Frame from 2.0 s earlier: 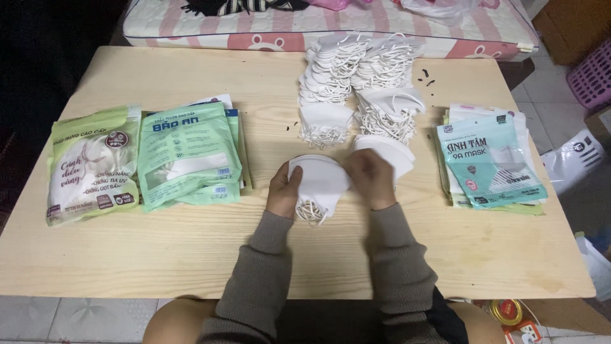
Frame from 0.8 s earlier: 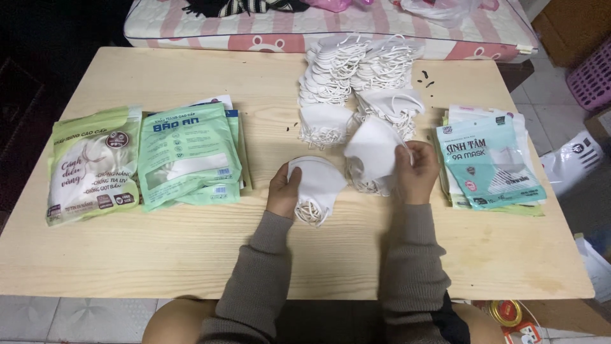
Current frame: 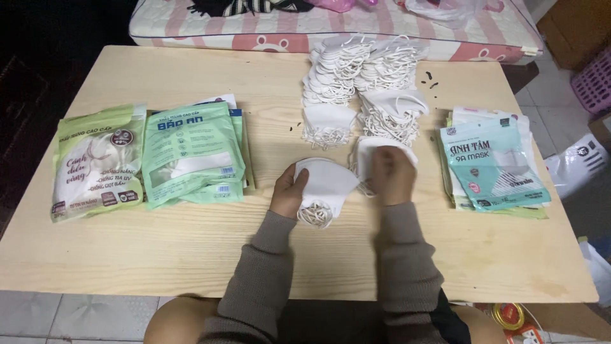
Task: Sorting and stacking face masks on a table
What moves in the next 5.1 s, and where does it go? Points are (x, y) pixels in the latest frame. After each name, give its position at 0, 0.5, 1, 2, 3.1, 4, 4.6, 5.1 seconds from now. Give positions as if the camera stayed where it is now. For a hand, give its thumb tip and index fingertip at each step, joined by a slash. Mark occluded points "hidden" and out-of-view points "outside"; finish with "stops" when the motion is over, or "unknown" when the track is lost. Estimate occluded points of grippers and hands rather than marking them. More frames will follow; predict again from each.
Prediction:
white face mask: (382, 153) (379, 157) (378, 152) (326, 187) hidden hidden hidden hidden
white face mask: hidden hidden hidden (378, 159) (331, 182) (328, 186) (332, 189) (337, 187)
left hand: (306, 169)/(308, 158) (305, 173)/(315, 161) (308, 176)/(314, 167) (310, 174)/(313, 172) (301, 170)/(312, 166) (304, 167)/(315, 167) (306, 175)/(311, 174) (308, 174)/(313, 173)
right hand: (377, 153)/(379, 150) (387, 166)/(402, 154) (409, 145)/(414, 144) (388, 168)/(403, 152) (354, 168)/(359, 163) (344, 170)/(347, 164) (380, 170)/(399, 153) (380, 168)/(408, 143)

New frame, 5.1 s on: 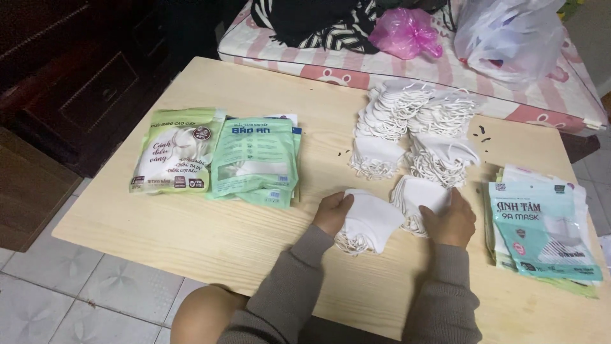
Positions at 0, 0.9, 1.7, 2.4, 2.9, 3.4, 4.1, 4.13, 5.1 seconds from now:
white face mask: (423, 198) (424, 198) (371, 214) (378, 211) (385, 214) (383, 211) hidden hidden hidden
white face mask: hidden hidden (432, 193) (432, 193) (432, 193) (430, 193) (394, 215) (392, 215) (392, 206)
left hand: (346, 197)/(350, 197) (350, 196)/(354, 198) (355, 198)/(356, 194) (357, 193)/(361, 189) (353, 200)/(362, 193) (354, 205)/(363, 197) (356, 195)/(359, 196) (355, 196)/(358, 197) (345, 188)/(352, 182)
right hand: (421, 205)/(453, 187) (446, 198)/(449, 194) (391, 193)/(393, 185) (434, 188)/(438, 174) (426, 200)/(440, 184) (432, 194)/(433, 186) (387, 201)/(386, 194) (385, 201)/(385, 193) (449, 190)/(454, 190)

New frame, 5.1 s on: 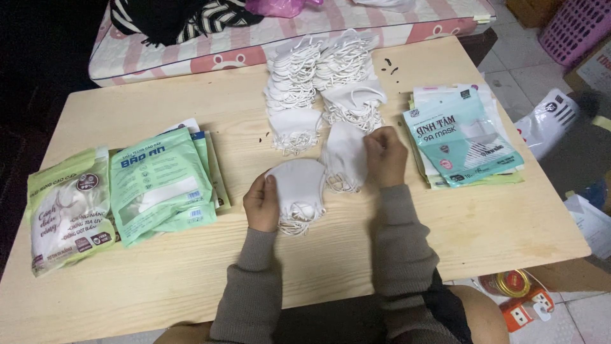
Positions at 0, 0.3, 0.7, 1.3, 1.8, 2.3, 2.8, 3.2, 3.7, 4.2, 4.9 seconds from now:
white face mask: (347, 151) (332, 177) (306, 192) (302, 190) (297, 191) hidden hidden hidden hidden hidden hidden
white face mask: hidden hidden (351, 154) (351, 154) (338, 159) (302, 188) (304, 187) (303, 188) hidden hidden hidden
white face mask: hidden hidden hidden hidden hidden (349, 155) (349, 155) (346, 151) (305, 186) stops
left hand: (270, 178)/(275, 169) (274, 178)/(282, 172) (280, 179)/(287, 173) (271, 178)/(279, 176) (275, 180)/(281, 174) (278, 179)/(283, 172) (277, 180)/(281, 173) (277, 180)/(281, 173) (276, 178)/(283, 174) (282, 180)/(285, 173) (284, 187)/(269, 161)
right hand: (370, 138)/(373, 137) (343, 156)/(343, 151) (314, 171)/(314, 164) (359, 159)/(364, 143) (354, 143)/(361, 138) (310, 170)/(314, 165) (356, 160)/(364, 138) (374, 135)/(373, 133) (322, 167)/(323, 162) (330, 155)/(329, 149) (362, 135)/(366, 135)

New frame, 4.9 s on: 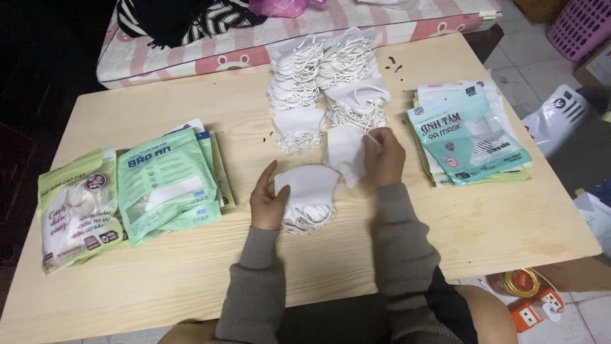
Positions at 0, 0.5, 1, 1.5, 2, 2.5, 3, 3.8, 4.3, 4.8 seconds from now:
stack of white face masks: (308, 199) (309, 203) (307, 201) (306, 197) (310, 198) (301, 199) (347, 157) stops
white face mask: (347, 152) (312, 188) (309, 191) (306, 184) hidden hidden hidden hidden hidden hidden
white face mask: hidden (352, 156) (352, 156) (348, 144) (312, 184) (263, 184) (297, 186) (301, 190) (296, 190) hidden
white face mask: hidden hidden hidden hidden hidden (305, 185) (349, 150) (351, 153) (332, 167) (307, 193)
left hand: (288, 188)/(273, 163) (286, 176)/(289, 174) (285, 184)/(286, 182) (276, 178)/(278, 170) (284, 180)/(286, 171) (242, 177)/(246, 170) (273, 177)/(276, 172) (279, 179)/(282, 171) (277, 178)/(283, 170) (285, 178)/(291, 169)
right hand: (366, 136)/(370, 136) (323, 170)/(323, 162) (352, 155)/(364, 139) (368, 136)/(371, 133) (321, 169)/(321, 161) (302, 196)/(312, 164) (359, 158)/(368, 128) (367, 150)/(368, 141) (348, 149)/(348, 143) (315, 173)/(314, 166)

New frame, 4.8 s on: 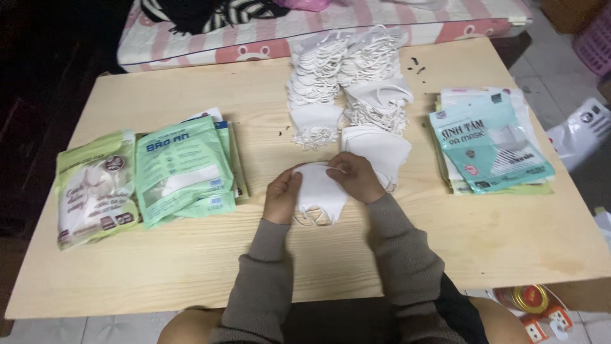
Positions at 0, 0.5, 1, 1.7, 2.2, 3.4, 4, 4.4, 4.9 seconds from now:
white face mask: (380, 150) (380, 150) (380, 150) (364, 155) (324, 189) (322, 192) hidden hidden hidden
white face mask: hidden hidden hidden hidden (377, 148) (364, 152) (327, 187) (318, 192) (322, 190)
right hand: (329, 170)/(328, 163) (368, 158)/(381, 138) (367, 158)/(387, 139) (383, 136)/(381, 138) (331, 169)/(336, 162) (373, 159)/(387, 140) (339, 168)/(340, 161) (324, 175)/(327, 169) (368, 158)/(382, 141)

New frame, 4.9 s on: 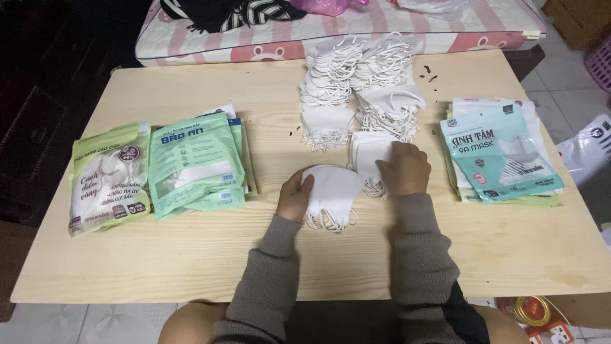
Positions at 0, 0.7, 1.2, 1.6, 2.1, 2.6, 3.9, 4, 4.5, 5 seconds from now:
white face mask: (376, 155) (352, 178) (336, 193) (337, 195) (335, 193) hidden hidden hidden hidden hidden
white face mask: hidden (386, 151) (386, 151) (386, 151) (384, 155) (371, 169) (344, 190) (343, 191) (339, 189) hidden
white face mask: hidden hidden hidden hidden hidden hidden (377, 155) (382, 153) (380, 156) (332, 187)
left hand: (311, 175)/(314, 166) (313, 178)/(323, 171) (304, 165)/(315, 175) (316, 177)/(320, 176) (314, 178)/(318, 175) (309, 174)/(316, 175) (311, 176)/(316, 173) (310, 176)/(315, 173) (309, 176)/(316, 173) (305, 171)/(316, 170)
right hand: (380, 162)/(394, 146) (358, 168)/(361, 160) (342, 181)/(342, 173) (380, 152)/(380, 145) (395, 156)/(399, 144) (374, 154)/(375, 148) (394, 145)/(399, 142) (396, 143)/(404, 136) (406, 142)/(405, 138) (349, 168)/(348, 163)

